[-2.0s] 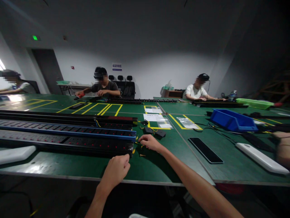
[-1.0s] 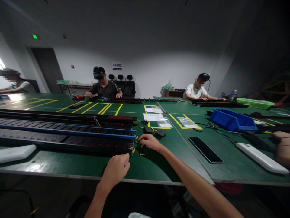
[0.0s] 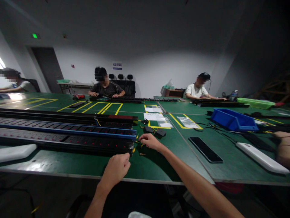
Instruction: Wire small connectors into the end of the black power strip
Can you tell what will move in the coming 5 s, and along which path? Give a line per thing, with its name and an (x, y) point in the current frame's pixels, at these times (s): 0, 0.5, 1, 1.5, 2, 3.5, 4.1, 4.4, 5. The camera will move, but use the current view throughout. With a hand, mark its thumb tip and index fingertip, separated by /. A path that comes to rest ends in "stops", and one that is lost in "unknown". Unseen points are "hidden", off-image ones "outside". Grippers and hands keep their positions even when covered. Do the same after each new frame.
yellow-green wire with small connector: (137, 142) (137, 142) (137, 142) (137, 141) (137, 141) (138, 140) (139, 137) stops
right hand: (143, 142)/(139, 141) (143, 141)/(139, 141) (143, 142)/(139, 141) (142, 142)/(139, 141) (142, 142)/(139, 142) (142, 144)/(139, 142) (142, 137)/(141, 138) stops

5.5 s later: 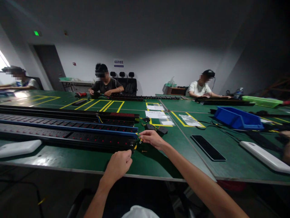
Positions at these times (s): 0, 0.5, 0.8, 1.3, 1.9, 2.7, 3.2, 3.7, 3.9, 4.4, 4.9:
left hand: (127, 158)/(127, 163) (127, 159)/(128, 163) (127, 159)/(127, 163) (127, 159)/(127, 162) (127, 158)/(126, 162) (131, 139)/(133, 136) (134, 140)/(135, 139) stops
right hand: (140, 138)/(140, 136) (137, 141)/(138, 140) (138, 140)/(139, 140) (136, 140)/(137, 139) (137, 139)/(137, 138) (141, 141)/(138, 140) (141, 141)/(138, 140) (141, 143)/(144, 145) stops

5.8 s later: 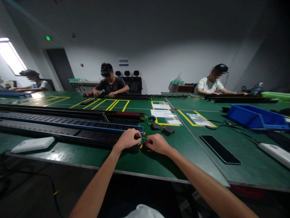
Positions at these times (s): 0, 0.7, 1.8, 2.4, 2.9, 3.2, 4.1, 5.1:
right hand: (147, 142)/(151, 146) (147, 142)/(151, 145) (146, 140)/(149, 144) (145, 139)/(149, 143) (145, 140)/(149, 144) (145, 140)/(147, 144) (140, 139)/(144, 143) (141, 138)/(143, 145)

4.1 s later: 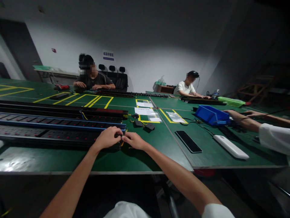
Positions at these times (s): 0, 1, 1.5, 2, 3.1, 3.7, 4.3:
left hand: (121, 137)/(121, 136) (123, 142)/(120, 143) (122, 142)/(121, 144) (123, 141)/(122, 143) (123, 144)/(124, 144) (122, 143)/(122, 145) (121, 141)/(120, 133)

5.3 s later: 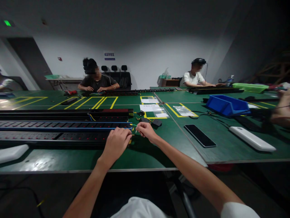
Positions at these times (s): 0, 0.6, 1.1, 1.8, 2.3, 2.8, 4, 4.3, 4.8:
yellow-green wire with small connector: (135, 131) (134, 130) (133, 129) (131, 129) (132, 130) (133, 130) (133, 138) stops
left hand: (132, 136)/(131, 136) (132, 134)/(131, 134) (132, 133)/(131, 133) (128, 134)/(126, 135) (129, 136)/(128, 137) (131, 136)/(128, 136) (131, 142)/(131, 141) stops
right hand: (136, 128)/(138, 130) (135, 130)/(135, 131) (134, 131)/(134, 131) (134, 127)/(134, 127) (135, 128)/(135, 129) (134, 129)/(135, 130) (133, 133)/(134, 137) stops

